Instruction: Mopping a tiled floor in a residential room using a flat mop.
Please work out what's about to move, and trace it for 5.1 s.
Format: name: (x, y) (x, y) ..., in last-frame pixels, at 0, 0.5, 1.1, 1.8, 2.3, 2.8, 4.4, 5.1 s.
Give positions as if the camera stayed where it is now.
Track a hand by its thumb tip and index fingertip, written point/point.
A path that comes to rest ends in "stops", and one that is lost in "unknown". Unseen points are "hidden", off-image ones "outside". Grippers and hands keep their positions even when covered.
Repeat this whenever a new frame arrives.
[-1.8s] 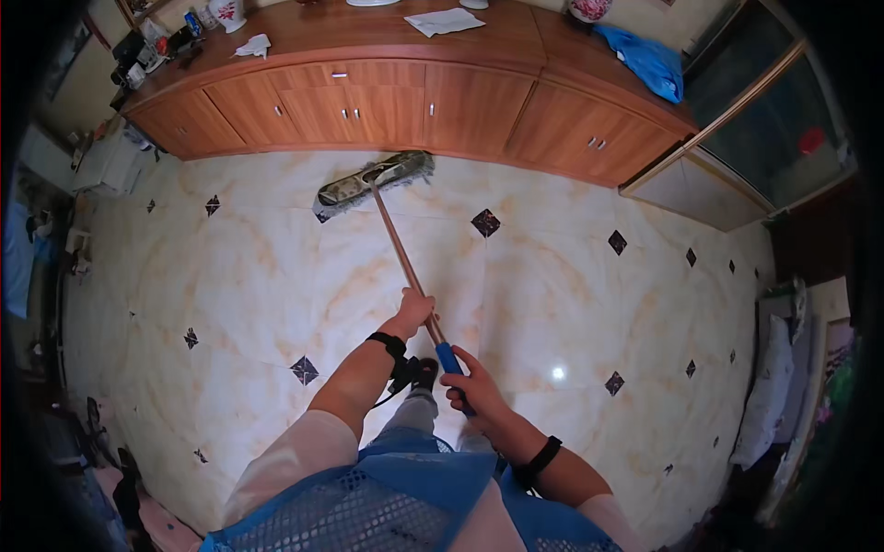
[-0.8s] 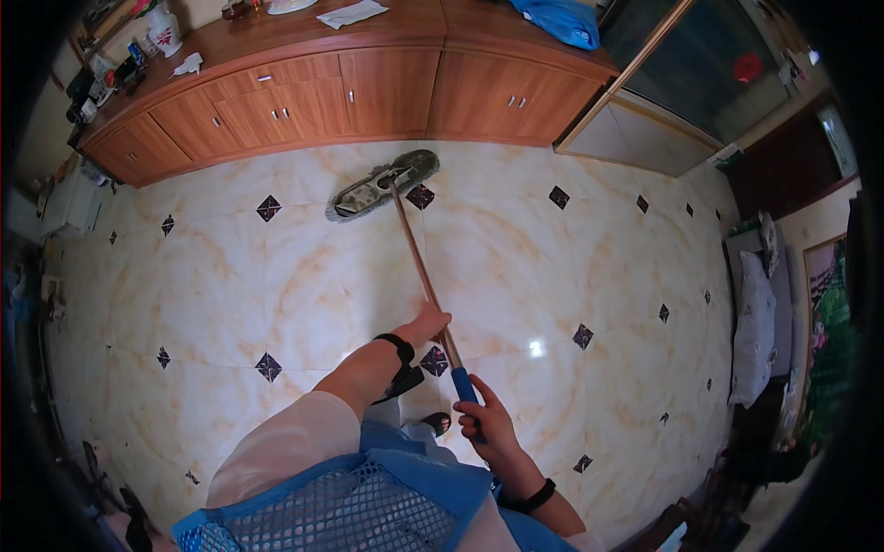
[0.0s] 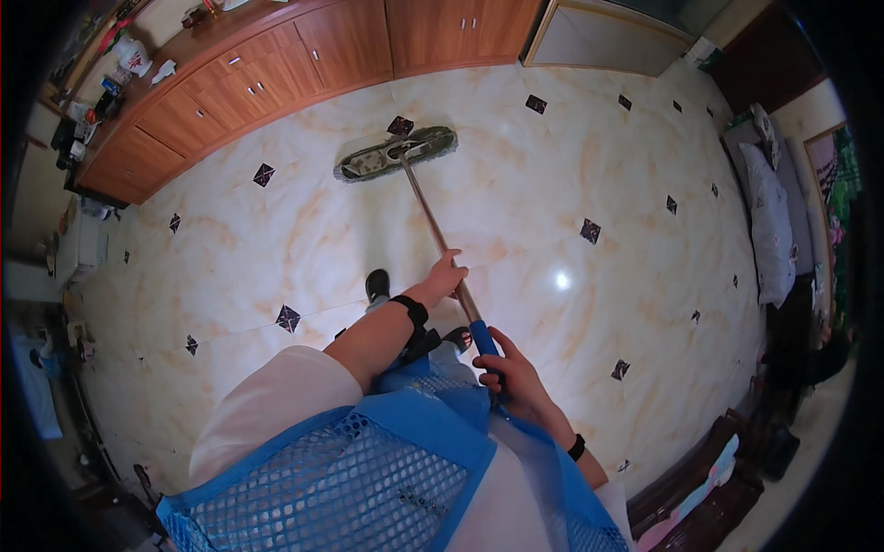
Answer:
flat mop with blue grip: (428, 215) (361, 165) (286, 137) (260, 230) (248, 301) (250, 306) (212, 169) (205, 196)
left hand: (467, 270)/(462, 258) (392, 236)/(390, 233) (307, 197)/(304, 192) (298, 300)/(301, 299) (305, 366)/(304, 363) (300, 376)/(299, 376) (233, 221)/(234, 224) (231, 260)/(229, 258)
right hand: (484, 360)/(488, 331) (355, 308)/(381, 282) (256, 253)/(285, 234) (256, 378)/(275, 351) (267, 457)/(284, 430) (268, 452)/(281, 428) (183, 270)/(209, 250) (187, 310)/(207, 292)

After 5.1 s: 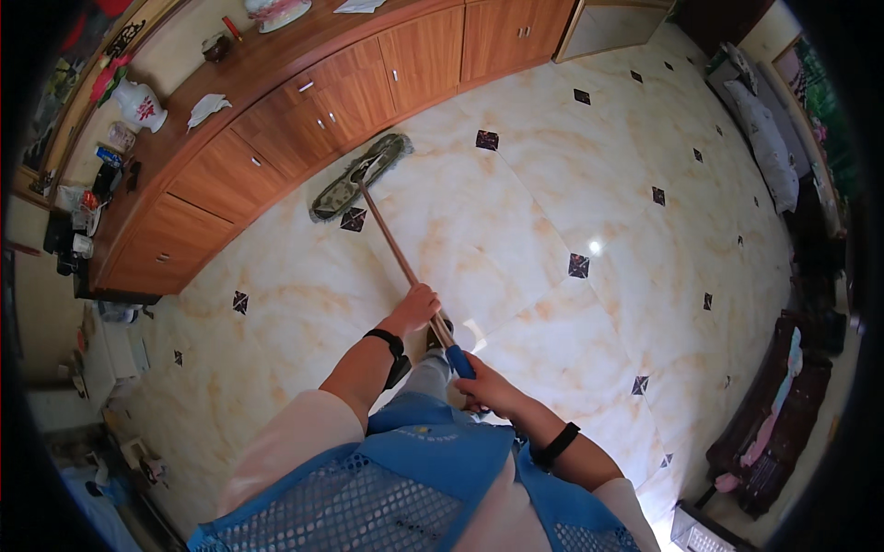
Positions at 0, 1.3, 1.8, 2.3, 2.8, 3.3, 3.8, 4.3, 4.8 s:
flat mop with blue grip: (389, 240) (492, 384) (447, 339) (374, 274) (314, 254) (309, 294) (379, 376) (414, 418) (403, 401)
left hand: (435, 311)/(435, 308) (566, 415)/(554, 416) (528, 373)/(520, 378) (446, 307)/(444, 311) (372, 282)/(373, 285) (373, 323)/(372, 324) (471, 408)/(465, 405) (511, 445)/(500, 442) (500, 435)/(492, 435)
right hand: (458, 386)/(458, 354) (621, 498)/(626, 484) (596, 453)/(600, 438) (516, 371)/(517, 354) (422, 328)/(420, 313) (424, 387)/(421, 368) (528, 492)/(526, 474) (566, 526)/(570, 511) (554, 512)/(556, 495)

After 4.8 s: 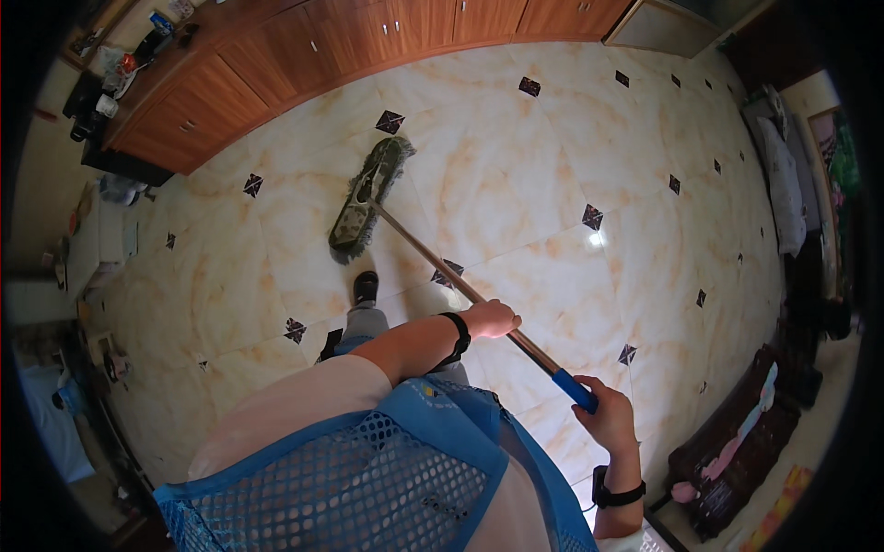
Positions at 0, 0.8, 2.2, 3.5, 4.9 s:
flat mop with blue grip: (425, 253) (293, 158) (304, 249) (350, 302) (212, 198)
left hand: (514, 322)/(504, 326) (356, 222)/(356, 226) (376, 313)/(375, 308) (442, 389)/(432, 391) (254, 238)/(257, 241)
right hand: (576, 407)/(580, 382) (364, 278)/(372, 252) (396, 416)/(405, 385) (476, 504)/(490, 488) (226, 306)/(231, 283)

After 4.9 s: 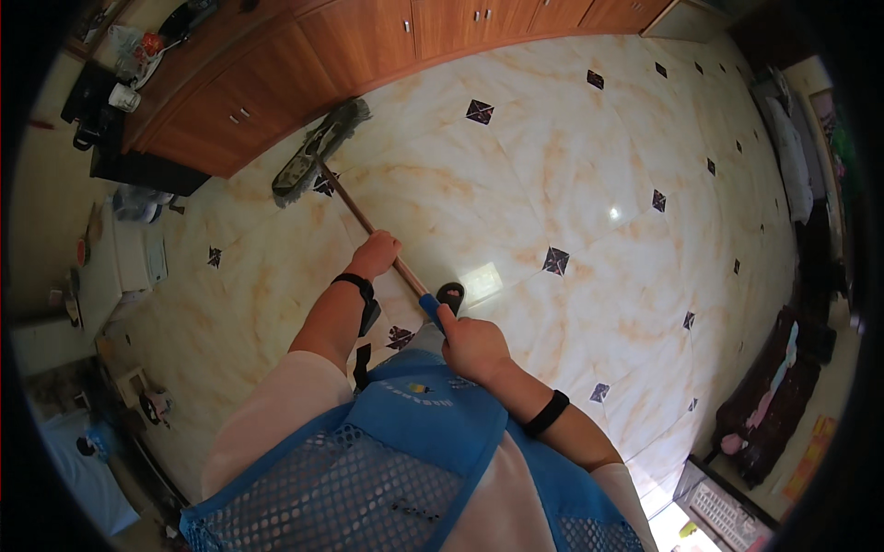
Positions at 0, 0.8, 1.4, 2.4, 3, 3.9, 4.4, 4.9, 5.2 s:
flat mop with blue grip: (349, 203) (348, 279) (363, 347) (285, 241) (250, 206) (275, 270) (317, 357) (311, 360) (310, 345)
left hand: (392, 246)/(391, 248) (407, 327)/(410, 324) (445, 400)/(439, 397) (357, 306)/(360, 308) (313, 260)/(315, 265) (341, 298)/(337, 290) (399, 415)/(393, 398) (400, 406)/(390, 403) (402, 405)/(393, 402)
right hand: (452, 341)/(448, 313) (454, 452)/(455, 421) (480, 515)/(487, 494) (364, 411)/(372, 385) (296, 358)/(306, 327) (350, 422)/(357, 391) (417, 533)/(425, 508) (417, 526)/(420, 500) (418, 522)/(422, 493)

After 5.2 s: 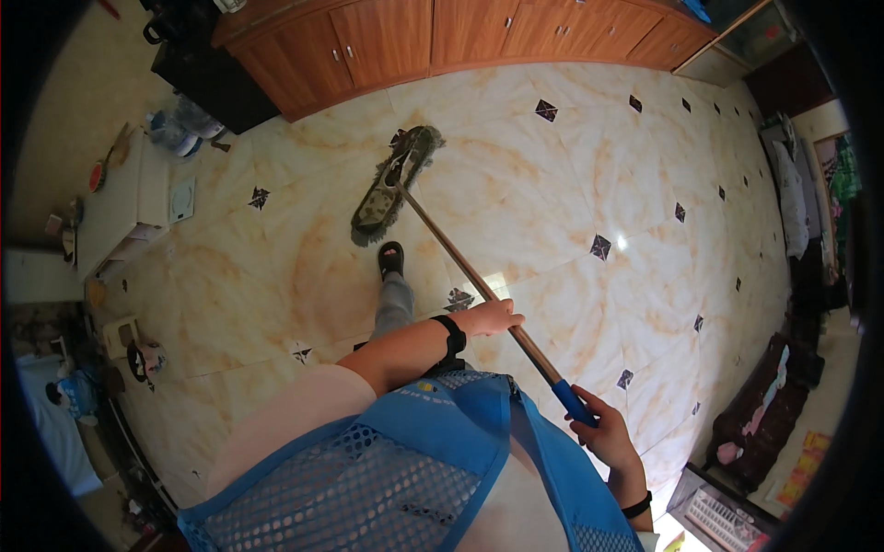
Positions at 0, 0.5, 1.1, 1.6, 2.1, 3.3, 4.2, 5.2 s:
flat mop with blue grip: (446, 243) (419, 205) (357, 146) (337, 139) (346, 164) (426, 261) (377, 204) (308, 155)
left hand: (521, 322)/(505, 324) (485, 268)/(478, 275) (412, 203)/(409, 205) (380, 196)/(377, 194) (391, 212)/(389, 215) (529, 310)/(511, 320) (449, 261)/(442, 275) (349, 201)/(349, 202)
right hand: (574, 426)/(575, 390) (543, 368)/(544, 331) (437, 271)/(439, 238) (391, 262)/(398, 228) (415, 297)/(415, 257) (616, 393)/(613, 379) (524, 349)/(527, 329) (380, 257)/(376, 222)

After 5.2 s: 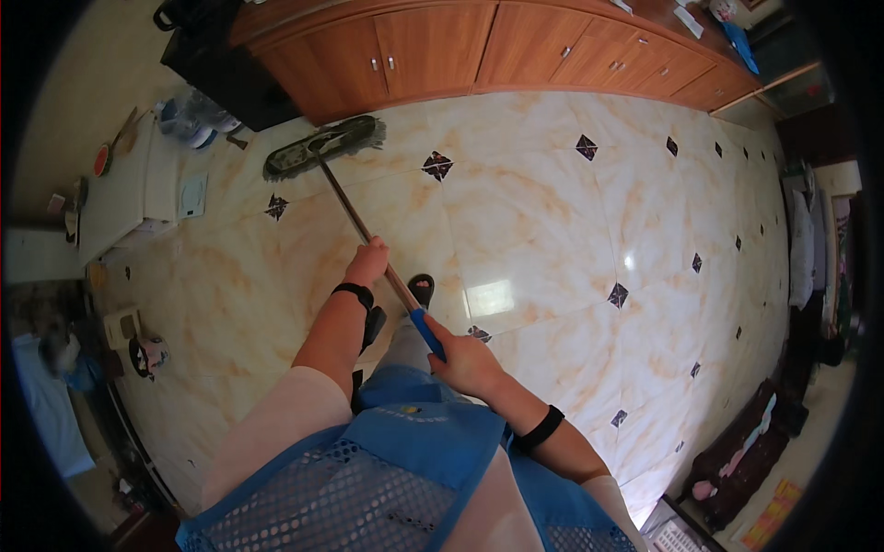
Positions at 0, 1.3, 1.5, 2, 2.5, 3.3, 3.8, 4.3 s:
flat mop with blue grip: (347, 204) (461, 356) (468, 359) (452, 335) (425, 293) (369, 208) (384, 211) (404, 214)
left hand: (386, 249)/(384, 248) (540, 391)/(531, 391) (550, 396)/(540, 399) (535, 401)/(515, 406) (503, 358)/(491, 363) (409, 246)/(406, 238) (419, 252)/(413, 241) (453, 264)/(443, 252)
right hand: (437, 357)/(432, 314) (606, 495)/(617, 472) (613, 495)/(625, 472) (587, 492)/(585, 460) (572, 463)/(558, 419) (494, 350)/(479, 307) (503, 353)/(490, 312) (539, 375)/(525, 333)

